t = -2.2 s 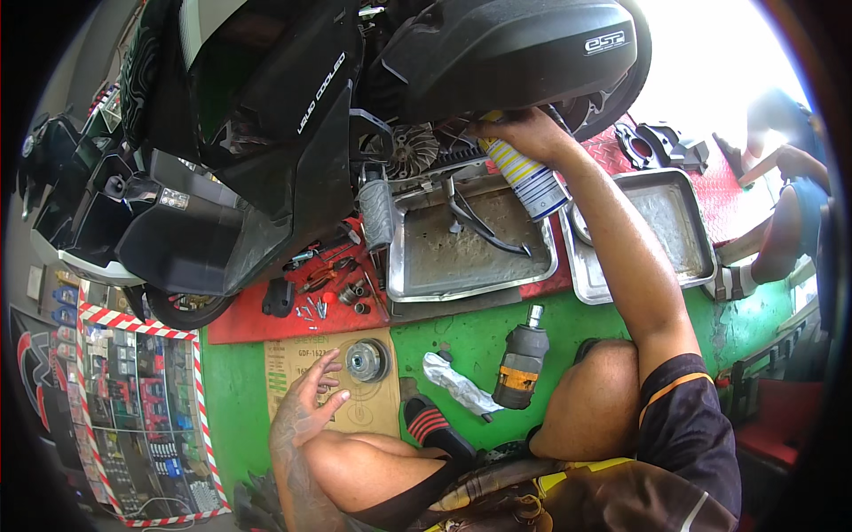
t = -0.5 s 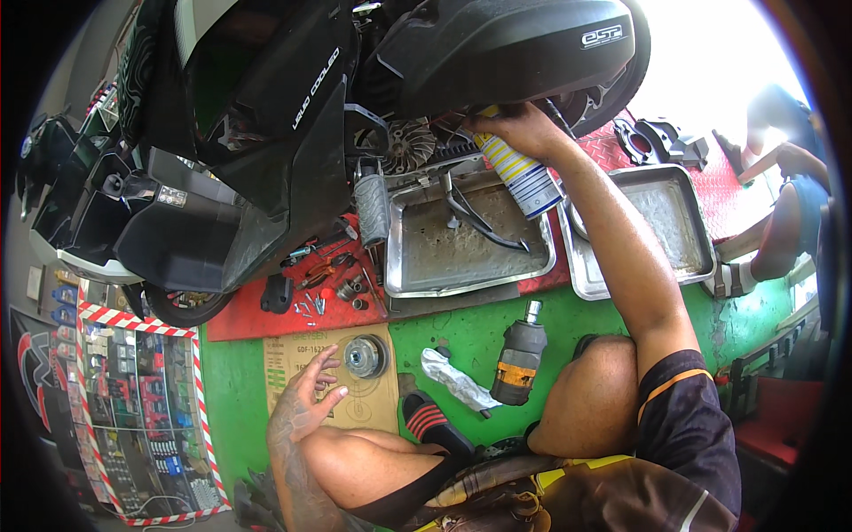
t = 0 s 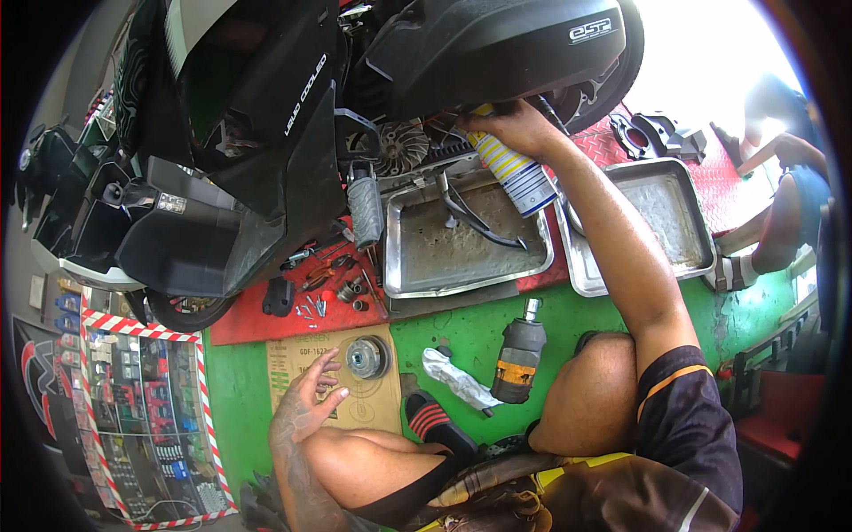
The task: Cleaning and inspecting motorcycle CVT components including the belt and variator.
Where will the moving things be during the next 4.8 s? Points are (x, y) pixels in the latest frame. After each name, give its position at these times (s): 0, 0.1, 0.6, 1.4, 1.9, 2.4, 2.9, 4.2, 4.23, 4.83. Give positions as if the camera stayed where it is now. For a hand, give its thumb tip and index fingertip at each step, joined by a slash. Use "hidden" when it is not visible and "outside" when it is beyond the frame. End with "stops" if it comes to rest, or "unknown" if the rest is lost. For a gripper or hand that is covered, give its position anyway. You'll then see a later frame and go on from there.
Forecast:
yellow and white spray can: (511, 166) (511, 165) (510, 166) (509, 168) (531, 171) (487, 295) (252, 360) (255, 320) stops
white cloth rag: (458, 379) (458, 379) (458, 379) (458, 379) (458, 379) (458, 379) (458, 379) (458, 379) (458, 379) (347, 338)
left hand: (346, 395)/(333, 352) (346, 395)/(333, 352) (345, 395)/(335, 354) (343, 397)/(334, 355) (342, 398)/(332, 356) (351, 406)/(341, 366) (302, 389)/(265, 353) (372, 354)/(368, 346) (393, 361)/(391, 350) (337, 345)/(333, 337)
right hand: (464, 127)/(469, 105) (462, 126)/(467, 103) (460, 126)/(464, 107) (456, 129)/(465, 103) (485, 129)/(494, 102) (504, 324)/(441, 257) (233, 423)/(181, 363) (487, 337)/(476, 314) (483, 338)/(473, 314) (410, 380)/(393, 355)

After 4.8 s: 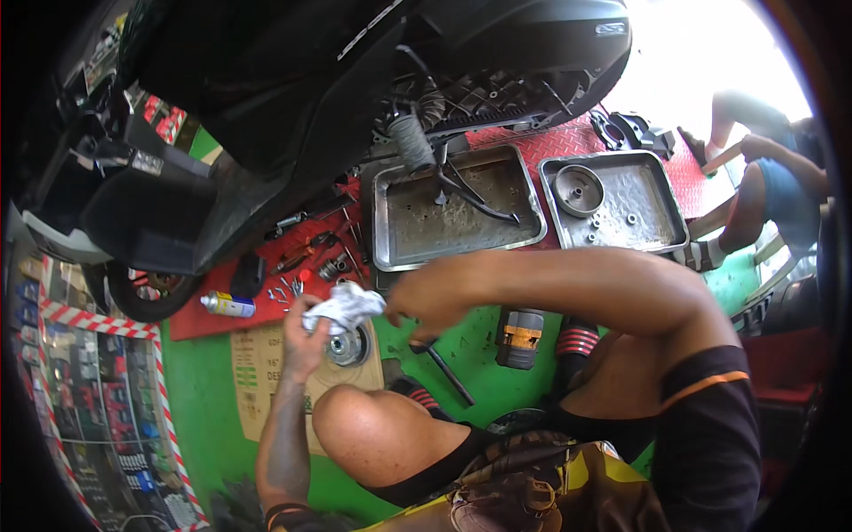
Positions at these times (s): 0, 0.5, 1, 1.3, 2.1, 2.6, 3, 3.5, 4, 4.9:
white cloth rag: (343, 309) (336, 256) (345, 239) (367, 242) (357, 273) (371, 258) (388, 221) (394, 256) (468, 124) (442, 122)
left hand: (330, 319)/(325, 310) (310, 275)/(301, 275) (302, 265)/(298, 268) (315, 267)/(314, 255) (294, 252)/(296, 248) (348, 270)/(316, 234) (337, 260)/(333, 254) (404, 296)/(408, 264) (382, 298)/(380, 271) (374, 309)/(370, 281)
right hand: (422, 348)/(399, 323) (352, 276)/(336, 250) (373, 223)/(357, 223) (385, 207)/(369, 204) (366, 240)/(363, 215) (360, 236)/(362, 227) (433, 189)/(427, 190) (359, 257)/(354, 240) (443, 131)/(440, 121) (419, 126)/(419, 111)

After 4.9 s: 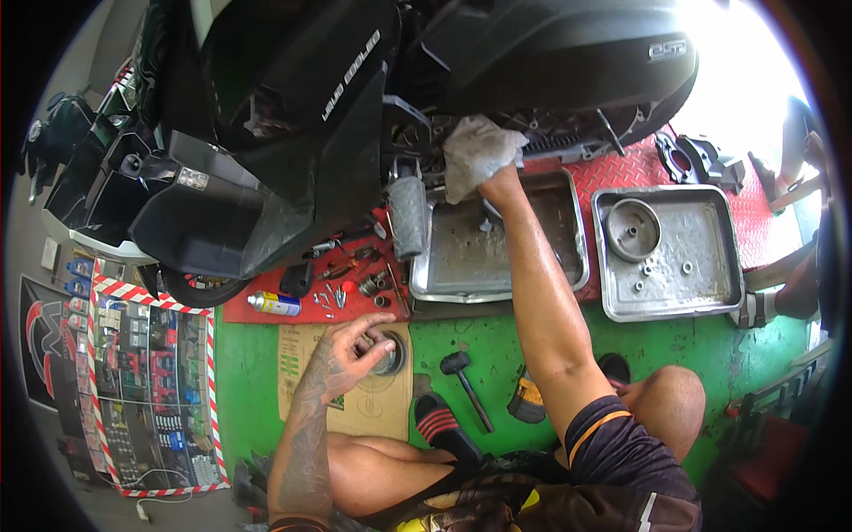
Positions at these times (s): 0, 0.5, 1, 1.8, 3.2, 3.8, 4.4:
white cloth rag: (478, 153) (465, 145) (470, 135) (466, 141) (473, 163) (480, 161) (496, 150)
black rubber mallet: (465, 383) (465, 383) (466, 382) (441, 222) (434, 237) (453, 201) (473, 173)
left hand: (389, 348)/(389, 320) (411, 366)/(406, 355) (478, 384)/(464, 395) (437, 251)/(430, 243) (417, 238)/(418, 225) (445, 234)/(431, 221) (455, 201)/(444, 190)
right hand: (456, 154)/(457, 137) (441, 128)/(442, 110) (451, 127)/(447, 109) (451, 129)/(442, 119) (452, 145)/(445, 135) (452, 160)/(443, 151) (464, 140)/(456, 128)

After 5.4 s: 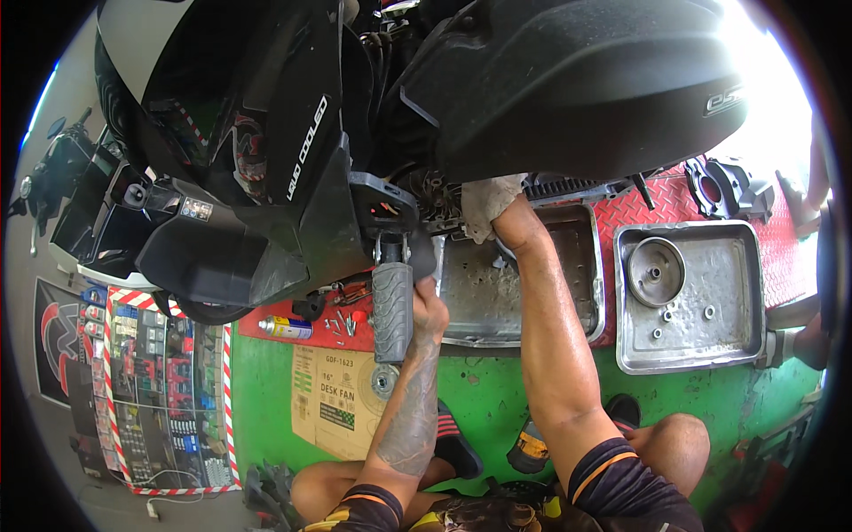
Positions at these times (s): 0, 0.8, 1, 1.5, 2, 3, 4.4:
white cloth rag: (487, 201) (487, 201) (489, 200) (506, 189) (497, 196) (492, 197) (502, 197)
black rubber mallet: (421, 259) (422, 261) (419, 253) (484, 246) (433, 292) (415, 251) (415, 254)
left hand: (419, 275)/(418, 272) (424, 272)/(425, 270) (419, 283)/(420, 281) (468, 272)/(452, 267) (438, 276)/(436, 269) (425, 269)/(427, 273) (424, 263)/(432, 270)
right hand: (459, 181)/(456, 161) (460, 184)/(455, 169) (463, 184)/(456, 177) (468, 187)/(466, 171) (465, 191)/(458, 179) (461, 189)/(458, 165) (464, 201)/(462, 161)

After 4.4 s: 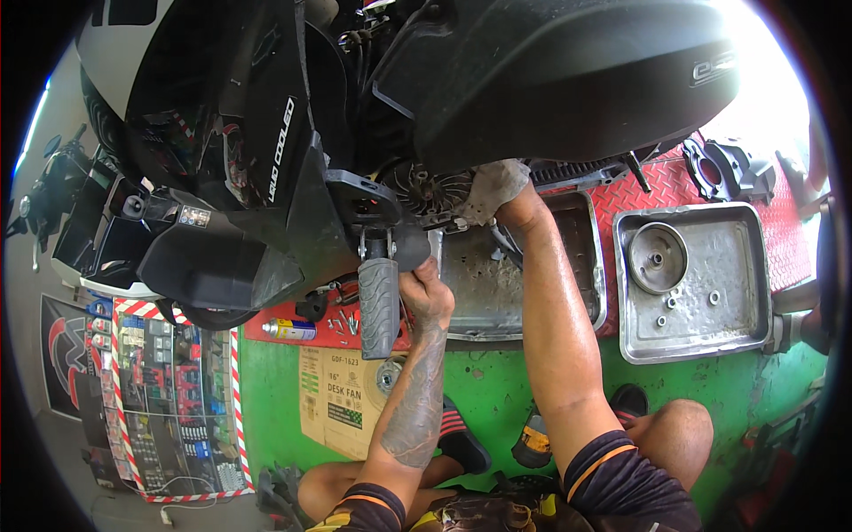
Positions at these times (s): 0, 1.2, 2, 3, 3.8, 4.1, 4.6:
white cloth rag: (495, 188) (490, 191) (501, 184) (495, 190) (512, 180) (496, 191) (493, 196)
black rubber mallet: (410, 250) (444, 254) (457, 226) (426, 254) (483, 226) (406, 254) (413, 259)
left hand: (419, 258)/(429, 265) (445, 268)/(439, 258) (453, 262)/(451, 260) (429, 273)/(427, 269) (465, 254)/(451, 244) (408, 266)/(415, 267) (420, 276)/(418, 263)
right hand: (456, 194)/(452, 154) (460, 181)/(450, 164) (462, 185)/(457, 157) (453, 193)/(453, 158) (470, 176)/(467, 159) (448, 207)/(456, 166) (457, 202)/(460, 165)

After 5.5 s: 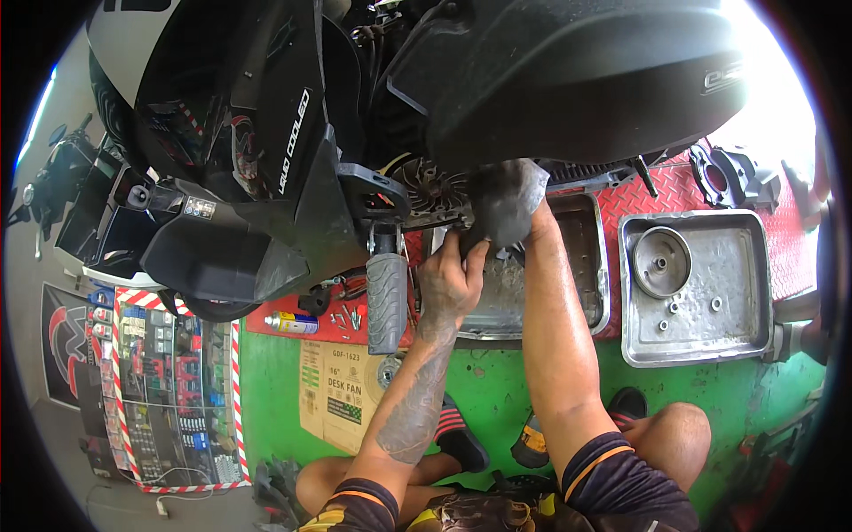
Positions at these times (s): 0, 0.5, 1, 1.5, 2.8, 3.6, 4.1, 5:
white cloth rag: (530, 185) (508, 196) (504, 200) (503, 200) (504, 172) (529, 166) (515, 178) (490, 189)
black rubber mallet: (494, 213) (440, 262) (416, 245) (418, 250) (415, 356) (265, 243) (264, 271) (264, 271)
left hand: (482, 243)/(464, 235) (448, 267)/(445, 248) (419, 262)/(425, 264) (422, 271)/(418, 261) (426, 367)/(434, 364) (269, 270)/(264, 267) (308, 317)/(308, 309) (425, 198)/(412, 195)
right hand: (477, 170)/(471, 160) (466, 200)/(474, 160) (458, 209)/(469, 156) (459, 212)/(465, 163) (480, 174)/(477, 160) (481, 157)/(472, 136) (484, 179)/(488, 168) (457, 194)/(452, 173)

